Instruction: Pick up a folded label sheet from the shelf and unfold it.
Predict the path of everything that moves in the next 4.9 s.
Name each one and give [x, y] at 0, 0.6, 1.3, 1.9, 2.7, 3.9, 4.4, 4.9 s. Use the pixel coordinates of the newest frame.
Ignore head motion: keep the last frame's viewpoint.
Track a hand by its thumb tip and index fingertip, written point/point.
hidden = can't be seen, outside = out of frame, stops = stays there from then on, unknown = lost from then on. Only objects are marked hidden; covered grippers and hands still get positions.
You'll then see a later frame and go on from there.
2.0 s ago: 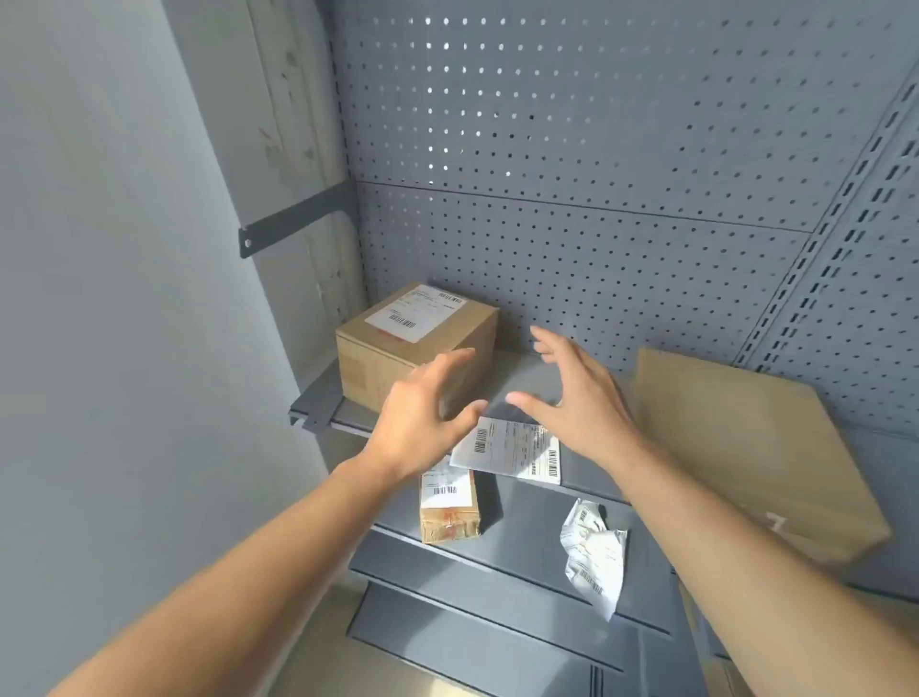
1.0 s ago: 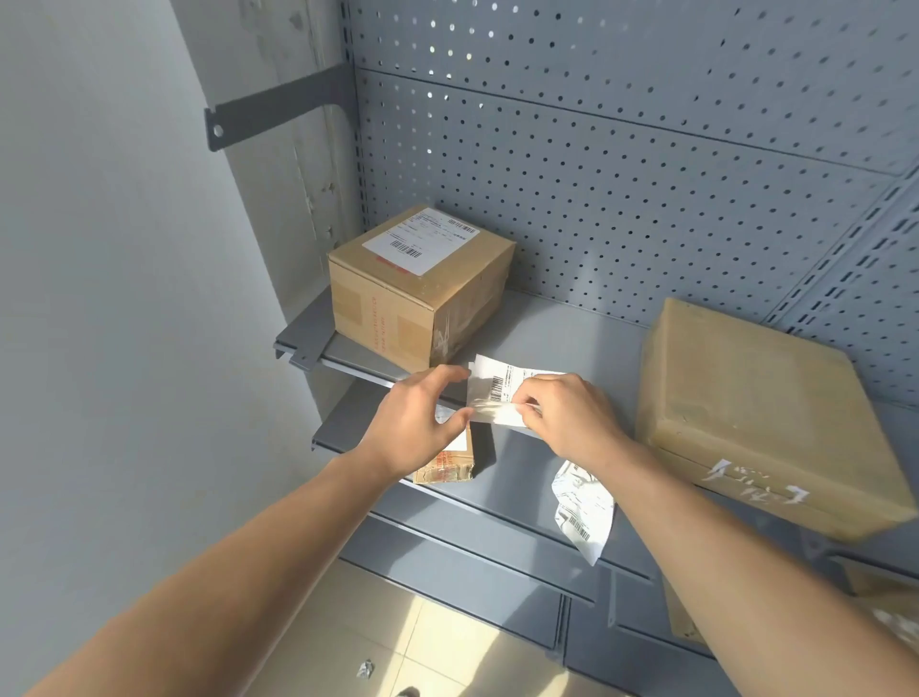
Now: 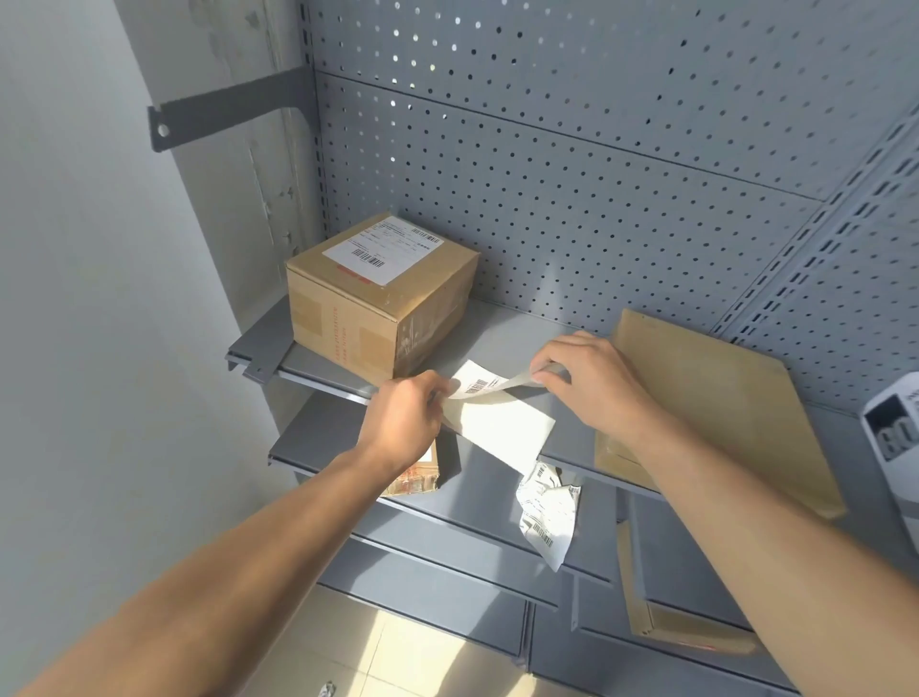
printed shipping label: [495, 382] [536, 356] [560, 359] [588, 376] [593, 379] [583, 381] [585, 385] [592, 388]
blank white label sheet half: [501, 427] [538, 406] [518, 377] [537, 368] [520, 375] [501, 387] stops
left hand: [435, 397]/[450, 385] [493, 420]/[485, 373] [510, 468]/[520, 420] [458, 397]/[472, 393] [533, 407]/[522, 392] [532, 416]/[524, 392] stops
right hand: [538, 375]/[538, 373] [545, 321]/[547, 327] [579, 314]/[585, 320] [609, 339]/[614, 347] [621, 351]/[626, 373] [613, 361]/[617, 386] [617, 369]/[623, 395] [626, 367]/[630, 390]

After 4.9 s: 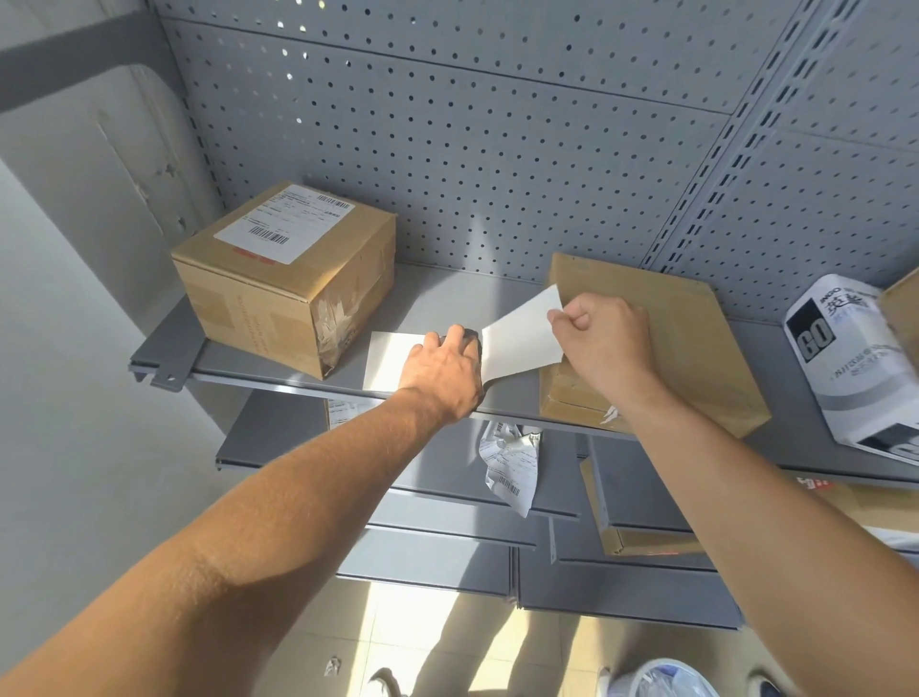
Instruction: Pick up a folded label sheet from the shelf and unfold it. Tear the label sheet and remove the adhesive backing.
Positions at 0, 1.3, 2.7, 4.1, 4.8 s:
printed shipping label: [523, 338] [627, 297] [577, 254] [618, 82] [657, 46]
blank white label sheet half: [402, 362] [560, 370] stops
left hand: [478, 375]/[464, 353] [507, 322]/[502, 303] [553, 265]/[579, 246] [487, 100]/[525, 153] [578, 168]/[584, 154]
right hand: [555, 311]/[562, 333] [688, 272]/[682, 289] [702, 260]/[695, 219] [763, 105]/[762, 103] [706, 186]/[715, 179]

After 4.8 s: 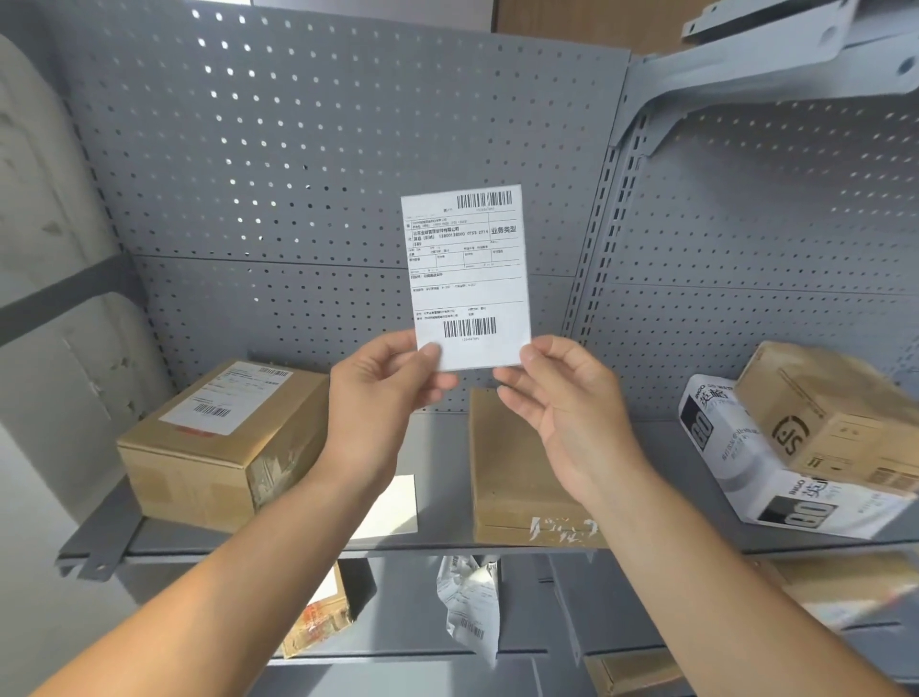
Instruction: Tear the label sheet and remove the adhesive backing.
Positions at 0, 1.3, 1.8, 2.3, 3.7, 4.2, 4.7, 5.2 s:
printed shipping label: [467, 277] [462, 295] [476, 305] [495, 298] [595, 313] [533, 329] [534, 276] [500, 267]
translucent label backing paper: hidden hidden hidden hidden hidden [550, 336] [559, 278] [577, 262]
left hand: [435, 350]/[437, 341] [431, 367]/[436, 361] [448, 376]/[453, 371] [466, 375]/[468, 372] [514, 371]/[508, 384] [470, 349]/[466, 363] [452, 303]/[451, 320] [430, 269]/[434, 288]
right hand: [523, 352]/[526, 348] [515, 375]/[506, 372] [522, 375]/[516, 380] [553, 366]/[552, 376] [546, 376]/[543, 384] [569, 353]/[561, 360] [583, 329]/[582, 335] [641, 291]/[625, 298]

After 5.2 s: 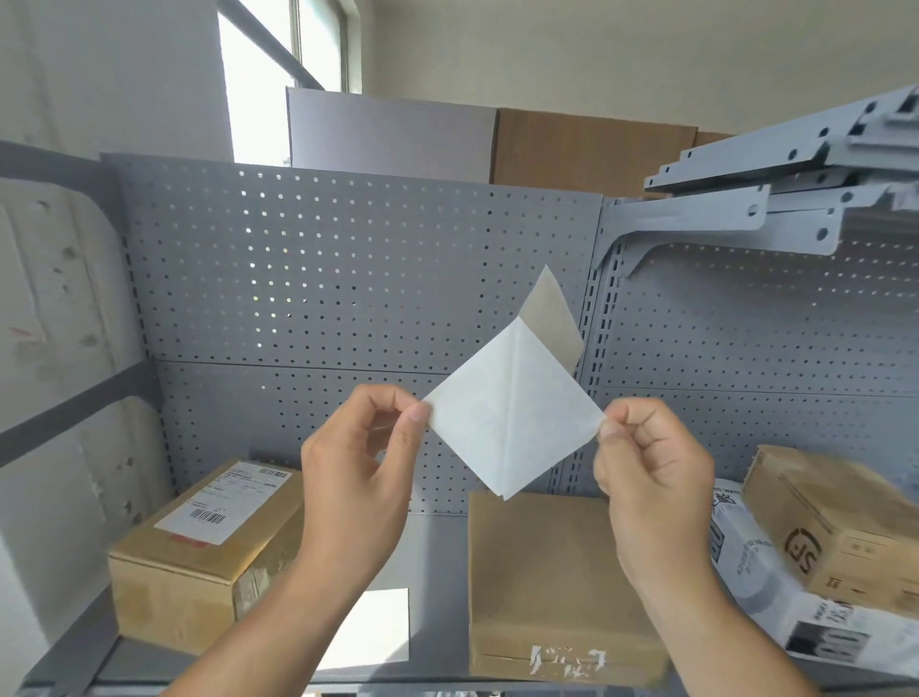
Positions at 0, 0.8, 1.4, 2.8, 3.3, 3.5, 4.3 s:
printed shipping label: [481, 402] [465, 411] [450, 421] [505, 444] [597, 512] [573, 510] [573, 523]
translucent label backing paper: [550, 400] [597, 459] [598, 466] [776, 474] [800, 517] [750, 538] [737, 576]
left hand: [418, 403]/[421, 420] [379, 397]/[389, 413] [352, 393]/[362, 409] [461, 427]/[473, 444] [552, 499]/[566, 516] [542, 506]/[561, 525] [538, 532]/[543, 552]
right hand: [611, 427]/[596, 432] [656, 422]/[650, 426] [681, 426]/[683, 431] [735, 472]/[735, 469] [705, 517]/[700, 514] [680, 524]/[678, 526] [664, 541]/[674, 494]

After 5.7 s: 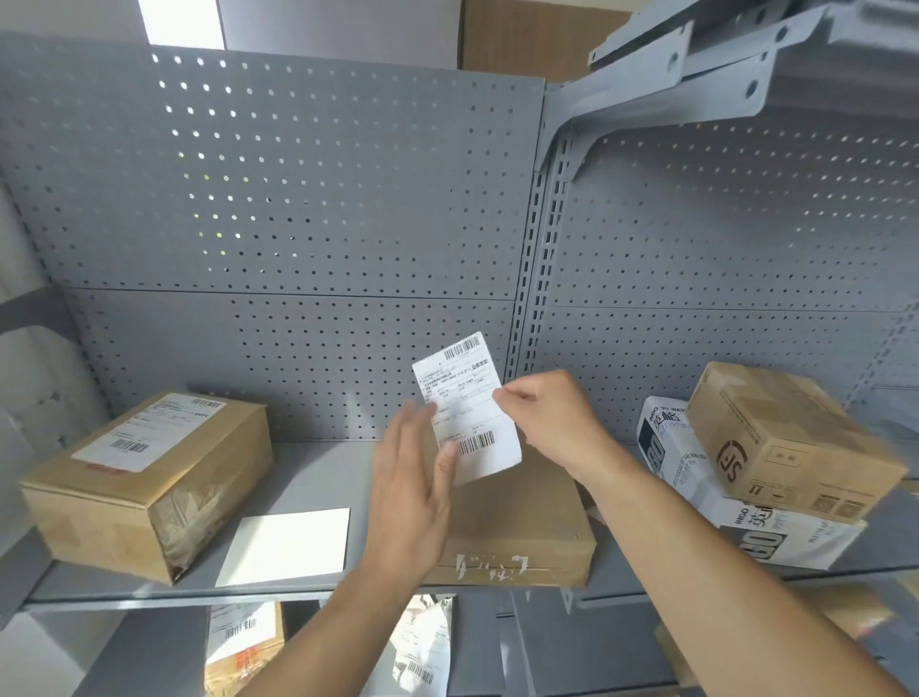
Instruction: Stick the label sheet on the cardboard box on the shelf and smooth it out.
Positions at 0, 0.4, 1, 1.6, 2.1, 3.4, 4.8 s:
printed shipping label: [467, 408] [486, 392] [482, 399] [476, 420] [482, 438] [476, 462] [485, 468]
left hand: [452, 441]/[439, 409] [435, 428]/[415, 397] [446, 421]/[447, 411] [446, 452]/[448, 430] [453, 470]/[453, 443] [448, 505]/[445, 460] [453, 478]/[449, 452]
right hand: [501, 396]/[522, 420] [522, 388]/[521, 407] [500, 433]/[491, 396] [509, 454]/[501, 434] [517, 470]/[509, 449] [511, 497]/[506, 468] [520, 489]/[518, 462]

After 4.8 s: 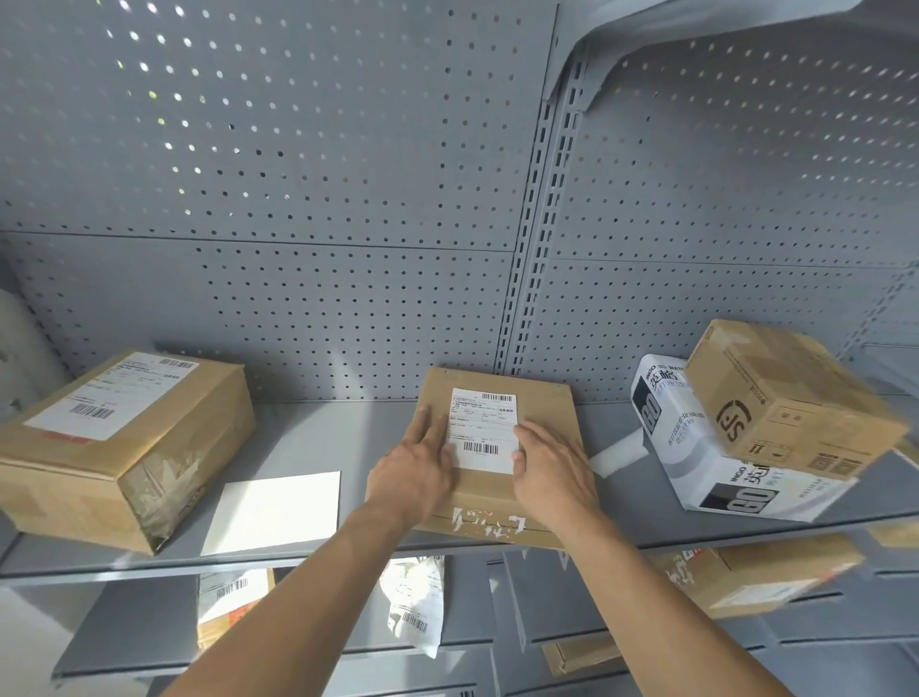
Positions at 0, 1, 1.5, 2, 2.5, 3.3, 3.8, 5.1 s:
left hand: [450, 441]/[444, 413] [469, 446]/[436, 429] [435, 445]/[429, 436] [474, 426]/[430, 395] [435, 424]/[432, 400] [437, 422]/[431, 418] [430, 424]/[433, 413] [421, 403]/[443, 381]
right hand: [520, 451]/[517, 423] [494, 448]/[522, 417] [519, 442]/[523, 418] [481, 427]/[521, 401] [521, 425]/[523, 399] [510, 422]/[521, 401] [515, 424]/[516, 416] [510, 398]/[508, 405]

